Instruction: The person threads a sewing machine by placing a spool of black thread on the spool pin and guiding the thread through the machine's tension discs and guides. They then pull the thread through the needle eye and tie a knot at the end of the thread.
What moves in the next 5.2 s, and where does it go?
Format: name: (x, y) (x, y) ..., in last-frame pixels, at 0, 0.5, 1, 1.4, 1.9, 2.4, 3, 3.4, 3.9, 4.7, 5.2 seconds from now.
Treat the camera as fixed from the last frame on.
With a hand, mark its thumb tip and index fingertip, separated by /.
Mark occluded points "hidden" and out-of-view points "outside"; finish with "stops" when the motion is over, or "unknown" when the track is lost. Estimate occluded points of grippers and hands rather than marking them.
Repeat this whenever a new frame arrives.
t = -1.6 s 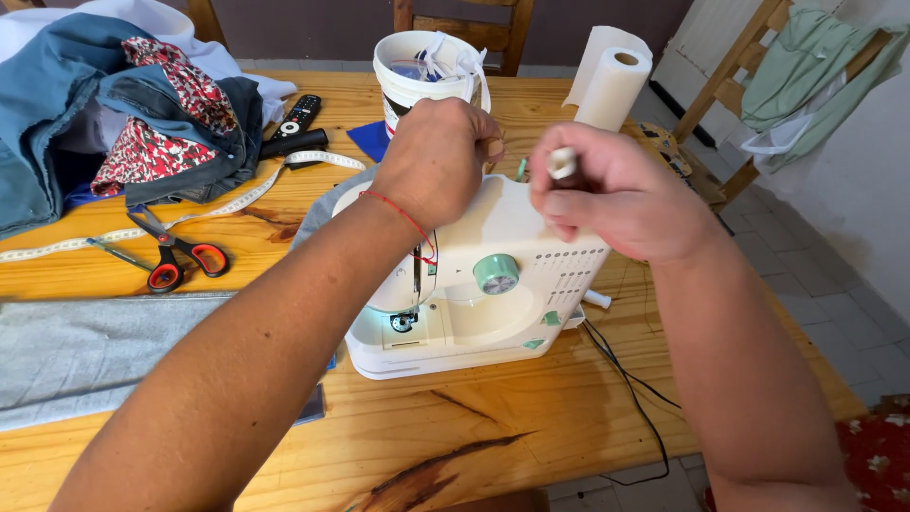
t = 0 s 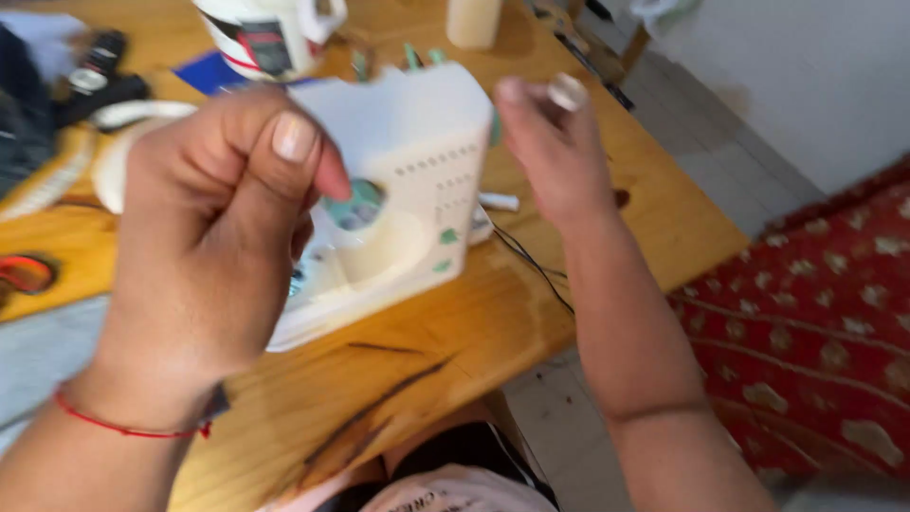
brown thread spool: (560, 100) (538, 169) (532, 177) (524, 188) stops
white thread spool: (498, 202) (498, 202) (500, 192) (498, 44) (352, 95) (357, 115) (427, 77) outside (341, 55) (346, 38) (346, 38)
right hand: (511, 83)/(541, 140) (554, 153)/(561, 166) (506, 191)/(504, 190) (514, 80)/(504, 31) (410, 113)/(416, 83) (394, 138)/(401, 97) (469, 65)/(471, 36) outside (345, 26)/outside (447, 168)/(451, 151) (487, 268)/(518, 284)

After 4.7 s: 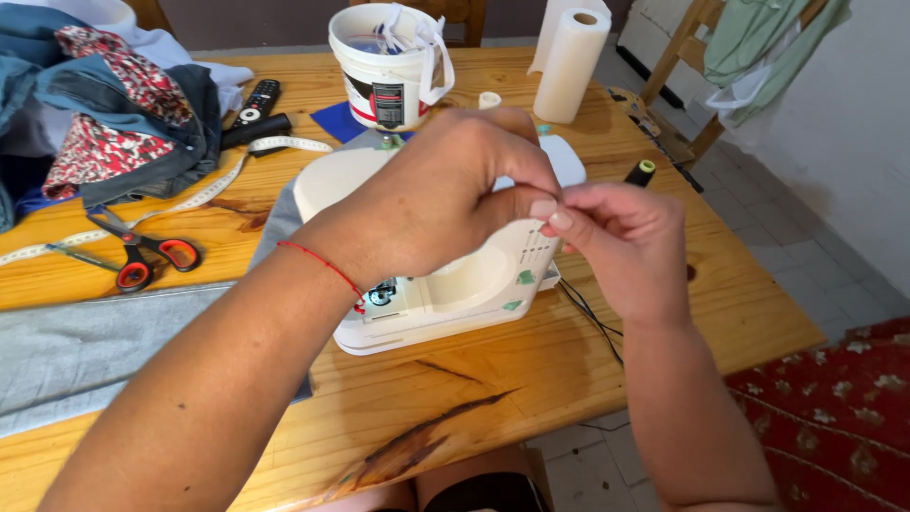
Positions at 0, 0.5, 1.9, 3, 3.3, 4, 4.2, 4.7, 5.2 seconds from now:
dark thread strand: hidden (436, 184) hidden (534, 208) (538, 202) (522, 180) (527, 182) (551, 198) (527, 225)
left hand: (558, 198)/(554, 215) (562, 297)/(596, 322) (566, 238)/(567, 204) (503, 168)/(507, 180) (504, 172)/(498, 180) (506, 147)/(499, 148) (511, 147)/(505, 149) (534, 191)/(522, 196) (508, 188)/(511, 205)
right hand: (548, 215)/(553, 202) (562, 307)/(589, 326) (558, 276)/(565, 275) (535, 242)/(542, 244) (563, 205)/(576, 179) (620, 248)/(596, 214) (590, 199)/(590, 154) (532, 229)/(552, 193) (518, 254)/(532, 250)

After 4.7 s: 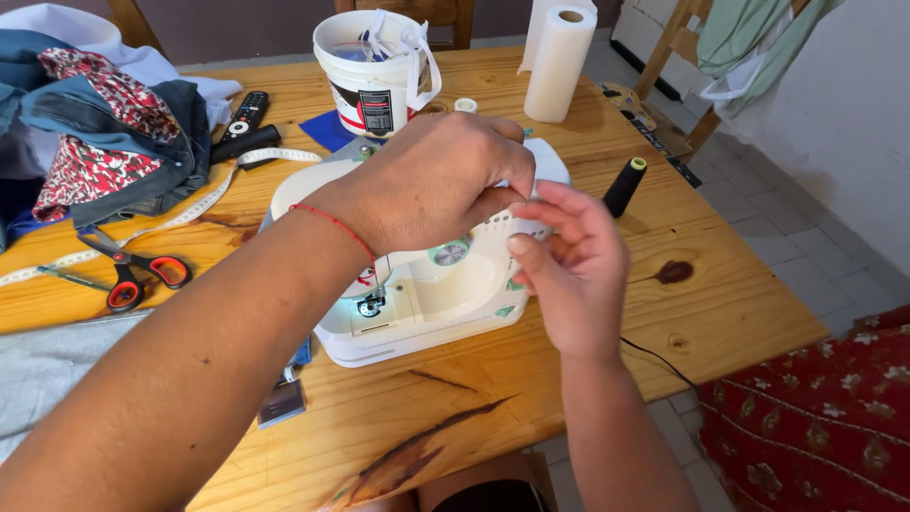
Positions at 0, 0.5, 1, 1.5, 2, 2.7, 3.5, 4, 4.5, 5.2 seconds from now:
dark thread strand: (532, 201) (511, 228) (506, 225) (546, 252) (521, 162) (491, 187) (495, 154) (484, 165) stops
white thread strand: hidden hidden hidden hidden hidden (492, 187) (495, 154) (484, 165) stops
left hand: (514, 194)/(502, 199) (490, 191)/(493, 209) (488, 193)/(492, 209) (542, 268)/(578, 228) (519, 137)/(536, 146) (476, 191)/(501, 196) (474, 174)/(478, 181) (476, 169)/(481, 162) stops
right hand: (516, 232)/(535, 195) (504, 258)/(518, 253) (502, 245)/(509, 255) (554, 255)/(555, 264) (529, 167)/(524, 169) (498, 189)/(496, 203) (503, 157)/(496, 167) (480, 176)/(497, 155) (511, 157)/(505, 166) (483, 173)/(483, 168)

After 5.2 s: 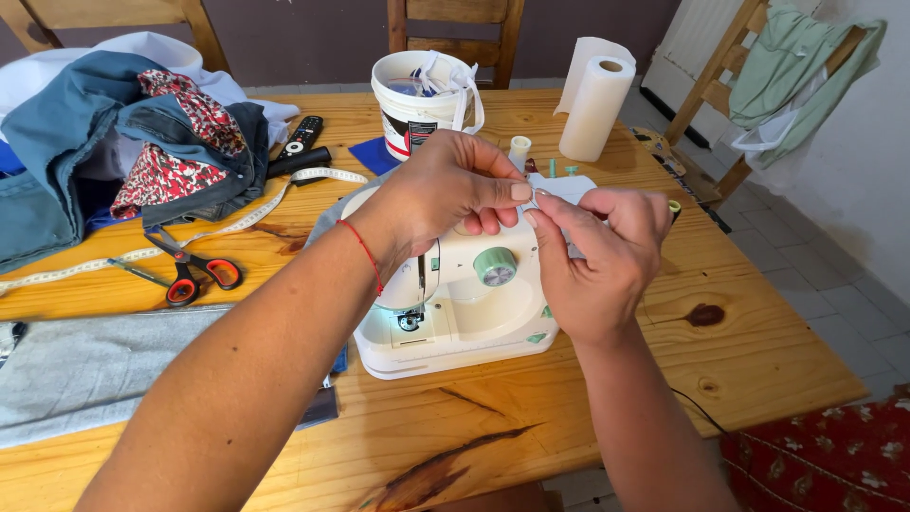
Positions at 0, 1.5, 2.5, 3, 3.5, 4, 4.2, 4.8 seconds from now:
dark thread strand: (533, 198) hidden (474, 217) (474, 217) hidden hidden hidden hidden
left hand: (527, 197)/(527, 195) (442, 238)/(461, 203) (398, 312)/(391, 321) (407, 369)/(422, 369) unknown
right hand: (537, 201)/(538, 197) (651, 302)/(685, 284) (505, 402)/(498, 395) (478, 382)/(468, 378) (427, 353)/(409, 339) (433, 371)/(416, 380) (427, 432)/(418, 449) (455, 442)/(444, 467)

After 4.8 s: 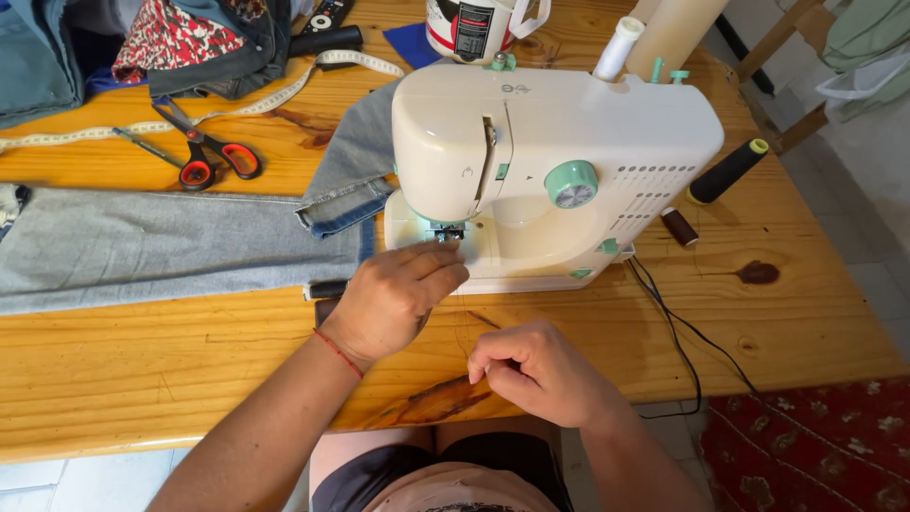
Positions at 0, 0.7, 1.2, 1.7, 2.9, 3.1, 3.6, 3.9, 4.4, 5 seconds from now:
white thread strand: hidden hidden hidden hidden (457, 334) (441, 366) (486, 325) (502, 404) (505, 400) (470, 340)
left hand: (438, 280)/(468, 275) (479, 432)/(486, 442) (417, 344)/(458, 320) (445, 304)/(478, 280) (438, 270)/(447, 252) (449, 255)/(448, 240) (471, 364)/(494, 330) (460, 376)/(486, 330) (456, 385)/(487, 340) (445, 347)/(465, 315)
right hand: (490, 368)/(477, 391) (485, 294)/(461, 282) (476, 282)/(457, 283) (482, 358)/(468, 366) (470, 359)/(460, 368) (460, 395)/(457, 408) (480, 280)/(478, 255) (465, 242)/(454, 232) (473, 249)/(458, 233) (492, 291)/(475, 276)

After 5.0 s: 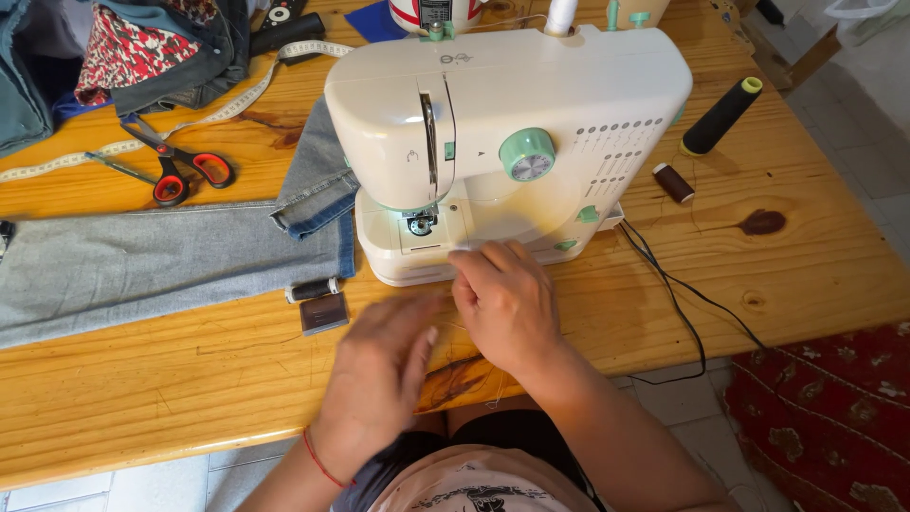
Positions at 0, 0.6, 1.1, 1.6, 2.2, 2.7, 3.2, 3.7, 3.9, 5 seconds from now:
white thread strand: (455, 324) (449, 265) (448, 276) (443, 275) (440, 276) (426, 269) (456, 326) (431, 409) (442, 387) hidden
left hand: (426, 334)/(445, 299) (441, 270)/(452, 266) (437, 308)/(449, 305) (433, 308)/(443, 302) (431, 310)/(440, 304) (417, 300)/(426, 294) (452, 357)/(462, 356) (408, 313)/(412, 299) (394, 321)/(391, 308) unknown
right hand: (473, 271)/(453, 258) (466, 308)/(454, 305) (442, 213)/(432, 231) (438, 205)/(436, 228) (435, 212)/(436, 236) (434, 199)/(473, 220) (438, 274)/(445, 286) (452, 430)/(464, 439) (512, 393)/(516, 389) (155, 163)/(166, 160)

